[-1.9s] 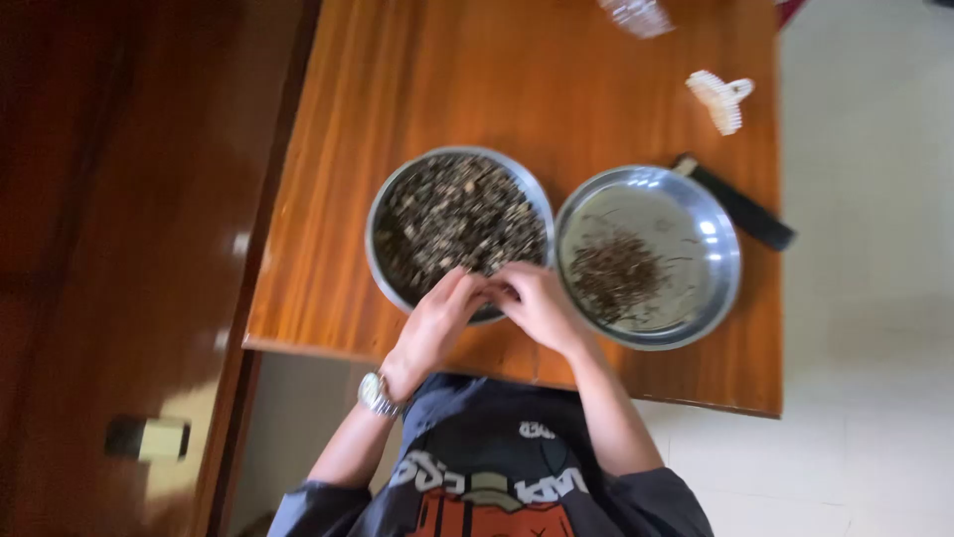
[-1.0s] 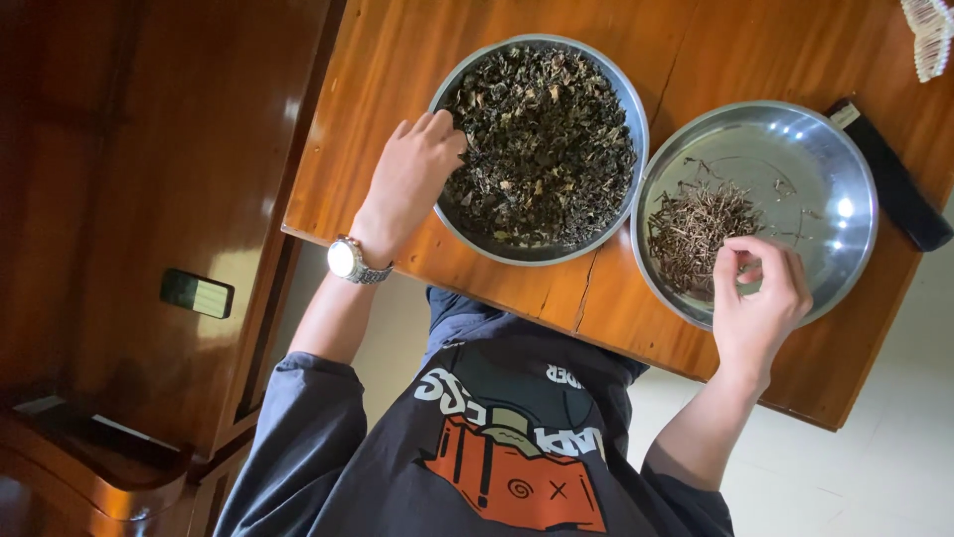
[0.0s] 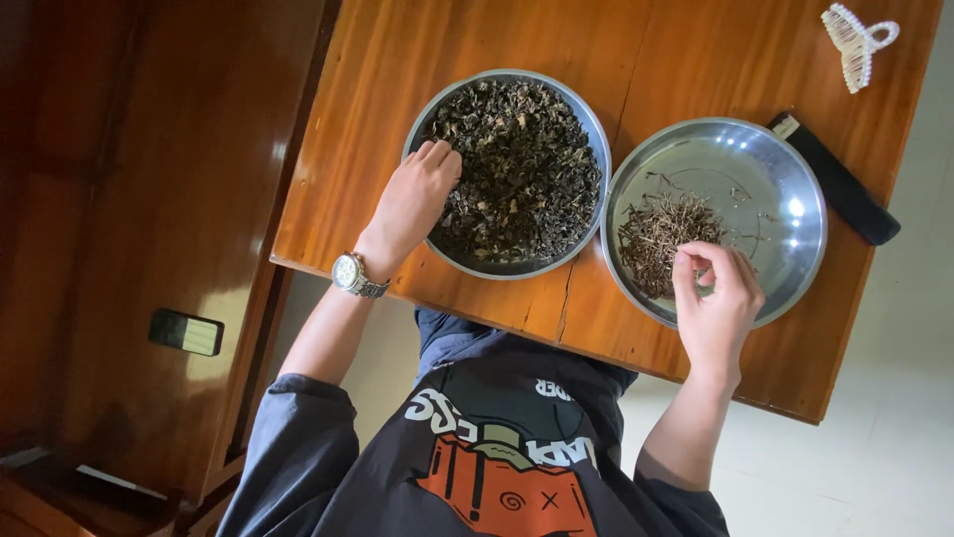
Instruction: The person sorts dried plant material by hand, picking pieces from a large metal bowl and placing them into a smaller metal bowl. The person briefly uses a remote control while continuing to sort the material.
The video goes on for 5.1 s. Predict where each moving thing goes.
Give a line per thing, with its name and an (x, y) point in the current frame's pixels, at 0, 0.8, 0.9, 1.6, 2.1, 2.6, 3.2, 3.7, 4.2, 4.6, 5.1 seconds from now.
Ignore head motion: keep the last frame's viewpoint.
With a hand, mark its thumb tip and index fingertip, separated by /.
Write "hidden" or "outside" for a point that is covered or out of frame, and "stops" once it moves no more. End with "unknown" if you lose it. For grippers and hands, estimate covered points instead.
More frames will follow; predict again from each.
left hand: (450, 180)/(450, 180) (459, 207)/(456, 208) (461, 208)/(459, 210) (467, 203)/(474, 208) (551, 270)/(553, 269) (553, 276)/(549, 281) (489, 238)/(487, 233) (493, 265)/(481, 249) (469, 252)/(483, 244) (461, 243)/(484, 231) (510, 238)/(523, 236)
right hand: (685, 251)/(684, 250) (648, 249)/(649, 248) (645, 252)/(644, 250) (644, 254)/(641, 253) (569, 265)/(570, 262) (633, 263)/(628, 267) (686, 264)/(683, 261) (676, 261)/(675, 257) (659, 244)/(652, 240) (624, 239)/(618, 234) (525, 234)/(531, 227)

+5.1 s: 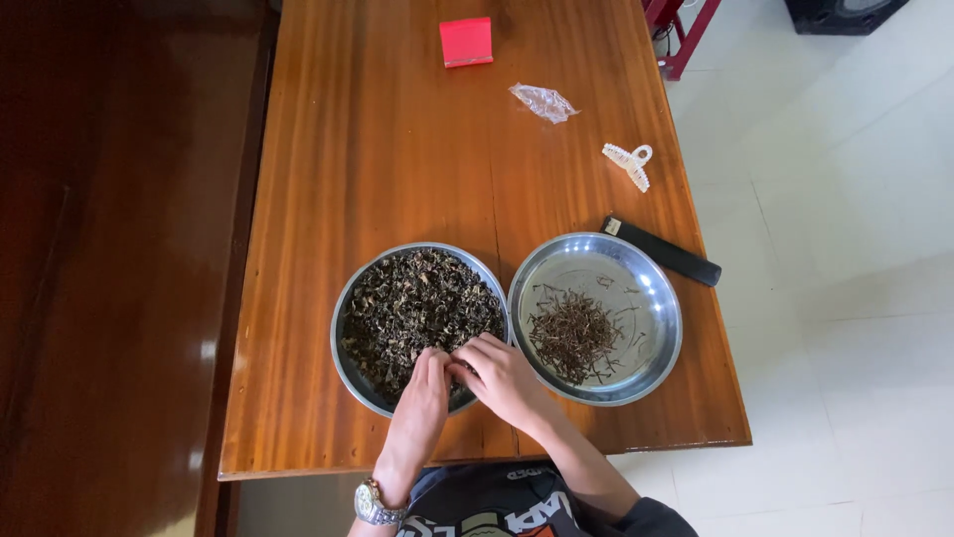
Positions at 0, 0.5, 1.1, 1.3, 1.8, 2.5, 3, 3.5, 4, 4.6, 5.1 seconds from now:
left hand: (443, 377)/(454, 371) (456, 376)/(459, 372) (458, 370)/(464, 361) (458, 368)/(462, 357) (450, 375)/(447, 368) (441, 364)/(436, 340) (447, 337)/(447, 322) (452, 309)/(451, 302) (443, 301)/(447, 299) (454, 307)/(440, 297) (449, 309)/(440, 298)
right hand: (454, 369)/(457, 362) (463, 371)/(464, 365) (466, 366)/(470, 364) (464, 364)/(468, 362) (460, 371)/(461, 368) (567, 331)/(572, 337) (571, 337)/(579, 342) (568, 336)/(574, 340) stops

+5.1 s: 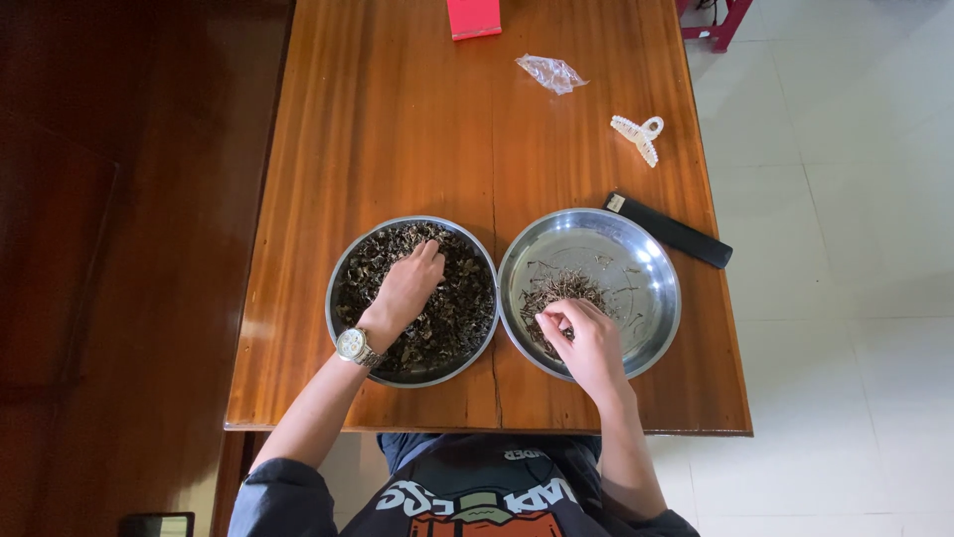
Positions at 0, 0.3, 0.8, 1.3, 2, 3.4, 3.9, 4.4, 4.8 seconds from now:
left hand: (441, 285)/(431, 273) (441, 284)/(434, 276) (441, 289)/(437, 287) (443, 288)/(446, 291) (443, 307)/(439, 305) (440, 327)/(455, 295) (437, 315)/(434, 302) (434, 336)/(429, 300) (434, 335)/(430, 295)
right hand: (543, 316)/(546, 322) (542, 317)/(544, 323) (538, 317)/(541, 324) (541, 321)/(544, 323) (538, 316)/(541, 321) (497, 322)/(497, 323) (474, 326)/(476, 303) (459, 324)/(452, 294) (456, 320)/(448, 299)

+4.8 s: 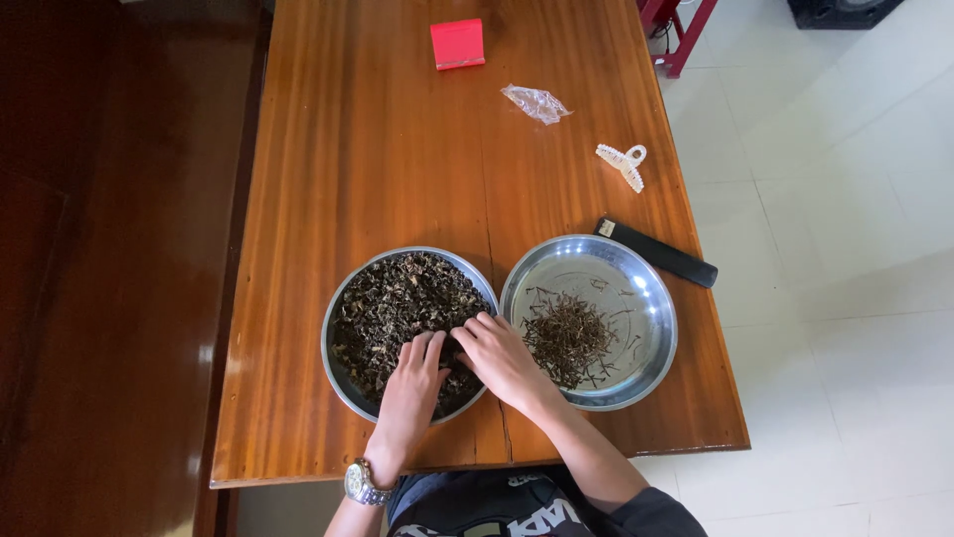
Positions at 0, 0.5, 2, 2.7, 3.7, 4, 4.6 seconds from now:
clump of dried leaves: hidden (446, 352) (436, 354) (432, 342) (408, 345) hidden hidden
left hand: (446, 371)/(441, 331) (442, 369)/(446, 333) (443, 364)/(442, 335) (421, 347)/(424, 332) (383, 346)/(405, 324) (395, 356)/(402, 334) (415, 372)/(424, 355)
right hand: (465, 353)/(457, 333) (459, 363)/(453, 344) (447, 353)/(443, 344) (448, 347)/(445, 340) (448, 358)/(449, 352) (465, 343)/(467, 341) (460, 350)/(463, 354)

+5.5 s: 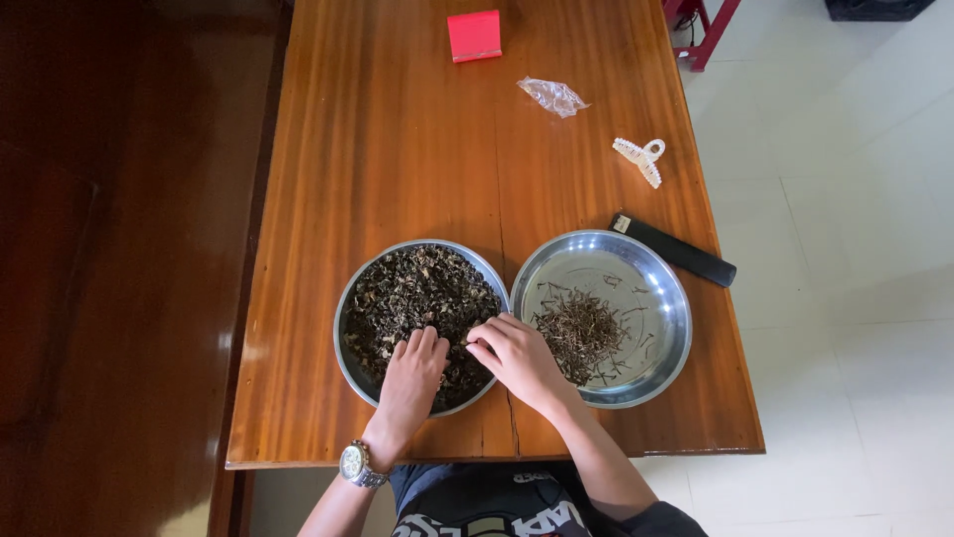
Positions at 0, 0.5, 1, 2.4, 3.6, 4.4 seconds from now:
left hand: (444, 365)/(440, 355) (440, 357)/(438, 361) (449, 368)/(444, 354) (418, 376)/(445, 354) (437, 358)/(434, 360) (431, 358)/(436, 356)
right hand: (470, 343)/(472, 345) (469, 348)/(473, 343) (470, 351)/(474, 343) (472, 354)/(475, 346) (491, 355)/(494, 346) (471, 351)/(472, 348)

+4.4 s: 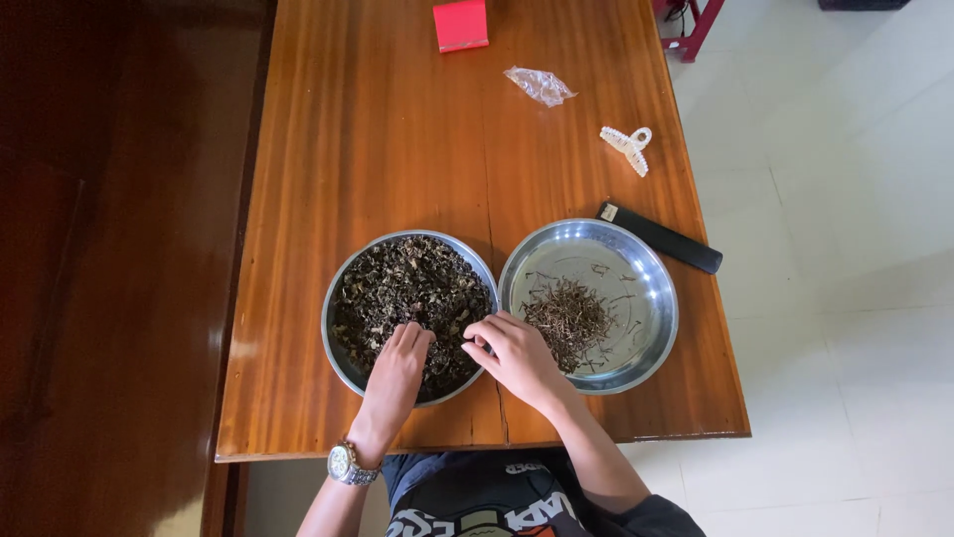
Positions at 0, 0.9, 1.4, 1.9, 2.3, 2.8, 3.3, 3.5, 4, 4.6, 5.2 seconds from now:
left hand: (425, 351)/(430, 349) (439, 358)/(443, 352) (437, 361)/(439, 351) (435, 364)/(435, 356) (439, 359)/(431, 343) (430, 356)/(427, 352) (427, 375)/(426, 362) (429, 368)/(426, 363) (426, 372)/(425, 364) (424, 360)/(416, 358) (418, 358)/(422, 353)
right hand: (465, 343)/(466, 340) (449, 352)/(445, 345) (443, 360)/(444, 348) (445, 356)/(449, 349) (473, 343)/(474, 340) (581, 315)/(585, 313) (547, 320)/(551, 318) (546, 322)/(548, 318) (541, 323)/(545, 319) (546, 331)/(549, 331) (548, 331)/(550, 331)

